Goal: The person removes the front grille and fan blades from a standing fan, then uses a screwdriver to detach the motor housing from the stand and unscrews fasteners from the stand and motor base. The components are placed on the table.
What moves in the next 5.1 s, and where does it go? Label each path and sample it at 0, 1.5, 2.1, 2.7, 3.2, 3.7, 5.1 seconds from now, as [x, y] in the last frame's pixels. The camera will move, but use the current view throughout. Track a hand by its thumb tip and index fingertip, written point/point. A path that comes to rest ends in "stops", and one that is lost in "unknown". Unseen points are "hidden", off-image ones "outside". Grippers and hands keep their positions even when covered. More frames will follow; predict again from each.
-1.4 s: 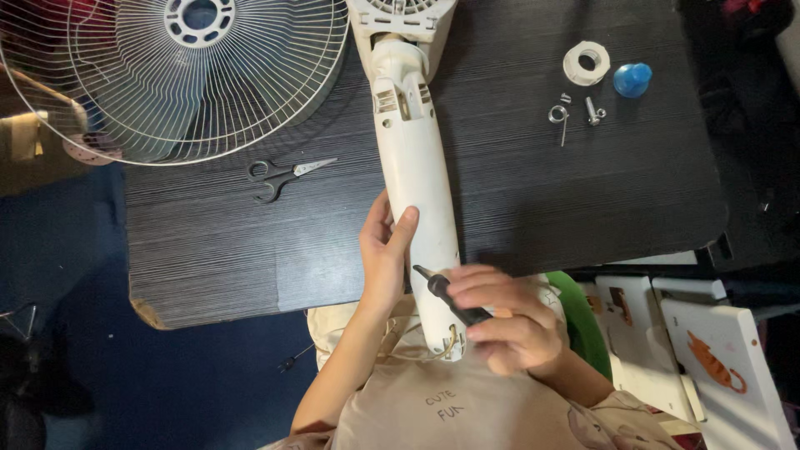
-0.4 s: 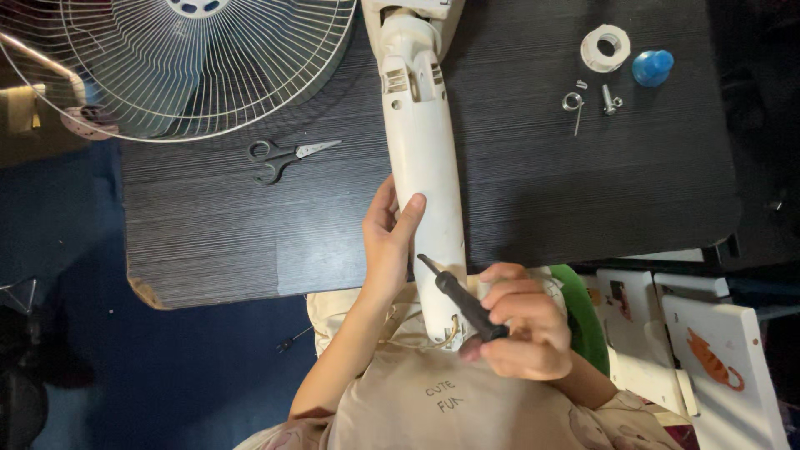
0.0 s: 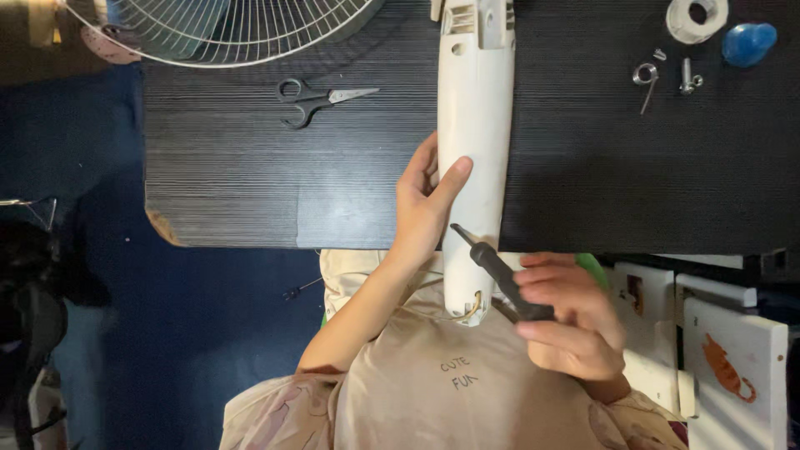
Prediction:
white fan stand column with blue button panel: [474, 156] [486, 159] [478, 154] [499, 155] [488, 197] [469, 214] [381, 157]
black-handled screwdriver: [500, 273] [621, 155] [555, 127] [562, 136] stops
left hand: [464, 161]/[454, 128] [477, 166]/[464, 130] [458, 160]/[482, 160] [491, 193]/[450, 138] [472, 296]/[405, 207] [453, 298]/[413, 227] [311, 213]/[279, 176]
right hand: [503, 306]/[520, 318] [655, 187]/[679, 190] [580, 132]/[596, 140] [531, 190]/[479, 175] [507, 173]/[430, 182] [460, 201]/[433, 195] [668, 80]/[672, 68]

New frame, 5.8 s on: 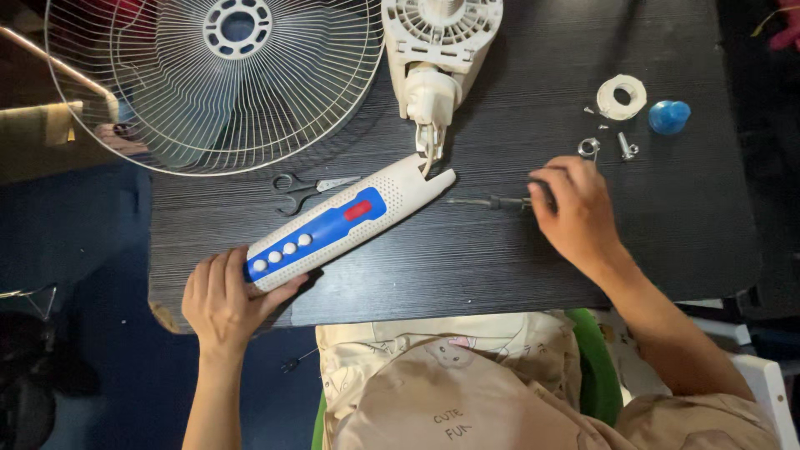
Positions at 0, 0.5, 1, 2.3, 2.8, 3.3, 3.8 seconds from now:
white fan stand column with blue button panel: [340, 225] [328, 219] [312, 218] [223, 264] stops
black-handled screwdriver: [506, 202] [506, 202] [503, 200] [641, 274] [628, 157] [486, 85] [481, 25]
white fan motor housing: [440, 35] [440, 35] [440, 35] [480, 99] [475, 202] [460, 179] [460, 179]
left hand: [306, 276]/[241, 255] [270, 255]/[226, 236] [255, 227]/[220, 213] [477, 144]/[479, 34] [437, 275]/[508, 130] [446, 123]/[452, 39] [457, 98]/[462, 30]
right hand: [532, 187]/[537, 177] [513, 210]/[522, 190] [526, 216]/[529, 191] [676, 266]/[657, 238] [778, 124]/[695, 150] [597, 27]/[583, 103] [560, 56]/[524, 96]

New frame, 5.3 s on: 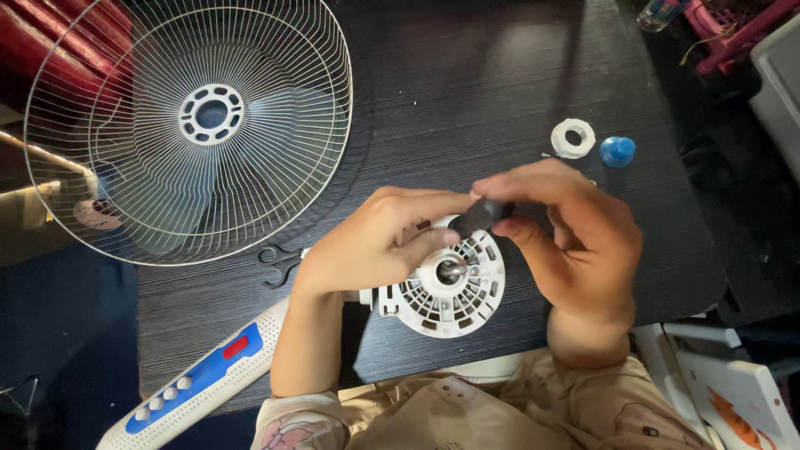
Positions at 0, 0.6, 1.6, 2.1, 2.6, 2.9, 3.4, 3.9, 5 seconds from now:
black-handled screwdriver: [475, 219] [471, 231] [476, 235] [483, 224] [445, 185] [436, 184] [434, 188] [423, 188] [421, 188]
small metal screw: hidden hidden hidden hidden [444, 245] [443, 245] [443, 242] [539, 159] [555, 167]
left hand: [459, 244]/[474, 207] [462, 250]/[479, 208] [469, 257]/[478, 219] [471, 249]/[486, 209] [443, 213]/[443, 174] [435, 213]/[435, 173] [438, 217]/[439, 178] [431, 219]/[431, 182] [431, 220]/[431, 180]
right hand: [493, 225]/[495, 195] [480, 255]/[488, 216] [499, 245]/[495, 218] [498, 228]/[507, 204] [462, 247]/[463, 228] [445, 258]/[446, 234] [442, 251]/[441, 231] [546, 162]/[556, 150] [562, 164]/[566, 159]

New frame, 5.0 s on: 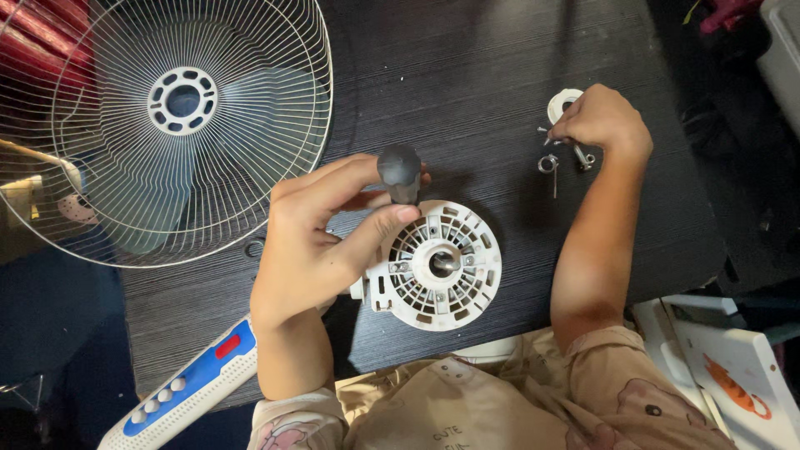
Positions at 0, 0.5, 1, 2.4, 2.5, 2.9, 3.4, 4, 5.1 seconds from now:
black-handled screwdriver: [401, 179] [399, 180] [428, 234] [438, 251] [434, 260] [422, 276] [419, 281] [417, 268] [417, 275]
small metal screw: [548, 140] [563, 123] [537, 176] [554, 150] stops
left hand: [414, 212]/[411, 169] [409, 217]/[406, 174] [431, 272]/[431, 231] [424, 287]/[442, 244] [425, 289]/[438, 246] [414, 299]/[432, 264] [411, 302]/[428, 270] [405, 294]/[427, 262] [406, 302]/[428, 269]
right hand: [555, 136]/[559, 131] [571, 116]/[579, 103] [526, 185]/[527, 164] [486, 349]/[470, 212] [466, 352]/[455, 238] [427, 318]/[434, 272] [415, 326]/[426, 277] [417, 275]/[414, 254] [437, 293]/[425, 287]

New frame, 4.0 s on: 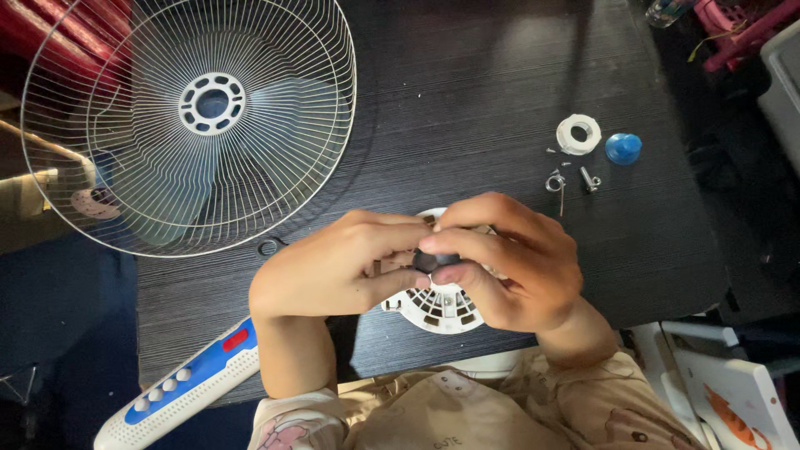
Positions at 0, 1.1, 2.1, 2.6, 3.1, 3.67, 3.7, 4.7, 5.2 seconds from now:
black-handled screwdriver: [431, 260] [431, 266] [441, 261] [451, 268] [460, 251] [459, 254] [459, 254] [450, 244] [387, 196]
left hand: [417, 286]/[441, 257] [418, 293]/[442, 263] [434, 286]/[446, 248] [451, 299]/[462, 252] [443, 274]/[453, 232] [449, 283]/[454, 235] [448, 283]/[454, 234] [433, 265]/[449, 227] [375, 231]/[377, 187]
right hand: [432, 265]/[432, 243] [449, 285]/[440, 276] [460, 268]/[469, 255] [459, 294]/[479, 256] [461, 268]/[478, 241] [462, 269]/[479, 251] [463, 269]/[478, 251] [467, 276]/[473, 224] [446, 288]/[445, 265]

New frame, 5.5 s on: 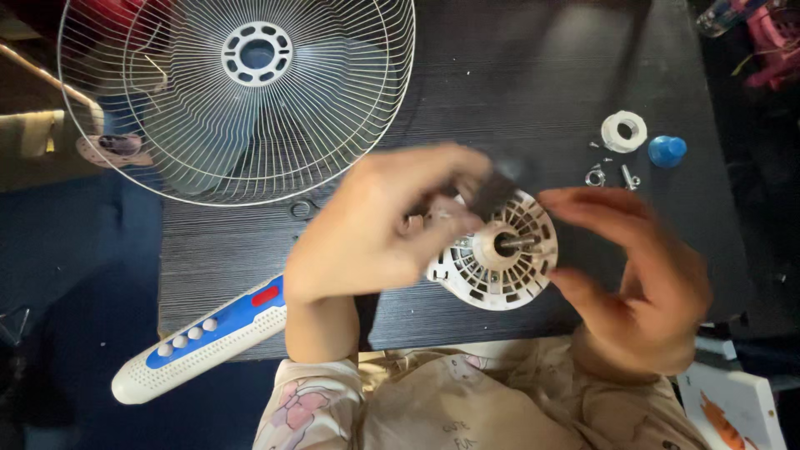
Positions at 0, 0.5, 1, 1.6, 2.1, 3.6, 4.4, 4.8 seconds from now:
black-handled screwdriver: [495, 190] [538, 262] [402, 173] [417, 188] [410, 182] [409, 183] [418, 184] [433, 187]
left hand: [462, 217]/[485, 181] [512, 279]/[536, 246] [405, 204]/[398, 157] [410, 222]/[406, 168] [407, 216]/[403, 165] [408, 214]/[402, 165] [415, 214]/[414, 171] [429, 217]/[429, 172]
right hand: [541, 274]/[571, 208] [542, 289]/[591, 230] [480, 259]/[486, 254] [475, 237]/[477, 232] [480, 235]/[472, 228] [479, 254]/[471, 239] [598, 161]/[610, 142] [593, 166]/[604, 160]

